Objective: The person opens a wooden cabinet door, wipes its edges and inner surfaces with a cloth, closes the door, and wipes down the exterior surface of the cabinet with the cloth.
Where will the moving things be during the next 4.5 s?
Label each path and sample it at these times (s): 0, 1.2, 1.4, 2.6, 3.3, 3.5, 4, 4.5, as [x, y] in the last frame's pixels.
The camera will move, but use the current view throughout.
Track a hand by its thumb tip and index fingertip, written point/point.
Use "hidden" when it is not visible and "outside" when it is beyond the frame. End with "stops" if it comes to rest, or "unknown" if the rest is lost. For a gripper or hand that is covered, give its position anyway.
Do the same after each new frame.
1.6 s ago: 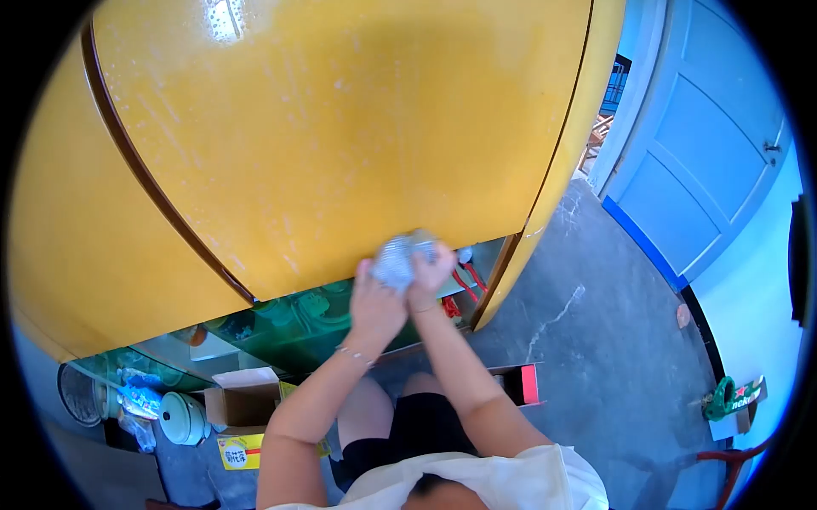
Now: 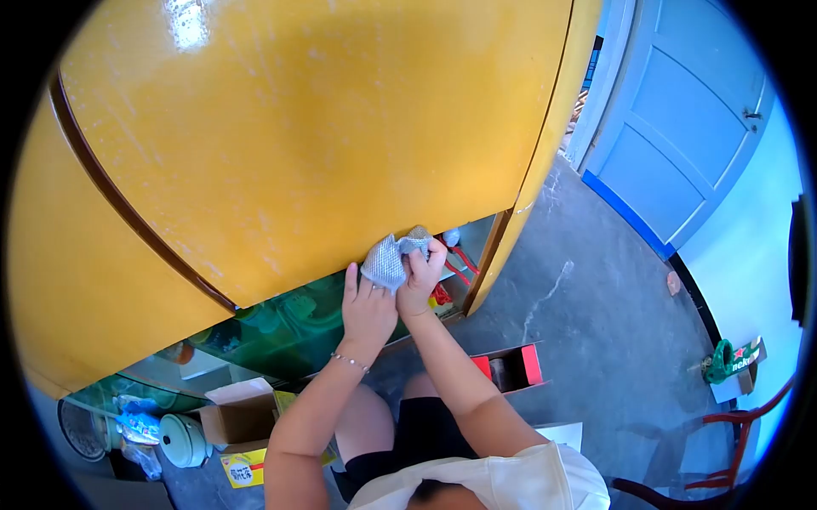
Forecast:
silver-gray mesh cleaning cloth: [392, 258] [423, 251] [464, 240] [455, 239] [454, 233] [434, 221] [381, 249] [359, 179]
left hand: [403, 285]/[403, 259] [421, 289]/[424, 261] [449, 282]/[452, 258] [448, 297]/[448, 266] [455, 289]/[465, 256] [421, 281]/[419, 245] [380, 290]/[370, 264] [360, 254]/[347, 219]
right hand: [411, 248]/[418, 238] [446, 249]/[450, 240] [476, 227]/[471, 218] [459, 233]/[459, 229] [468, 230]/[476, 228] [425, 238]/[433, 227] [374, 266]/[374, 255] [358, 223]/[354, 212]

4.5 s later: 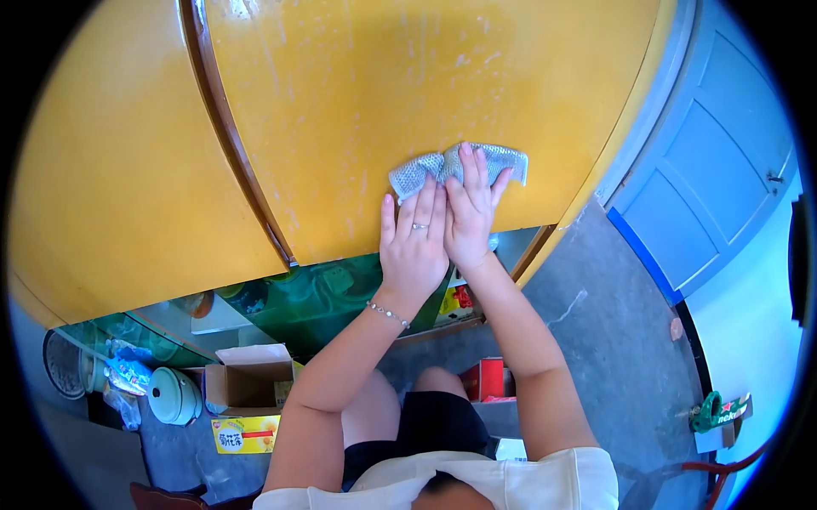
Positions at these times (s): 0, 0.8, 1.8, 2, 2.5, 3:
silver-gray mesh cleaning cloth: [453, 167] [387, 223] [369, 234] [324, 144] [321, 192] [350, 302]
left hand: [440, 232]/[437, 198] [379, 273]/[365, 243] [357, 279]/[346, 250] [334, 229]/[299, 198] [337, 261]/[302, 234] [313, 393]/[310, 387]
right hand: [442, 205]/[442, 194] [372, 242]/[373, 220] [350, 245]/[358, 223] [305, 187]/[317, 151] [303, 227]/[305, 204] [358, 303]/[346, 297]

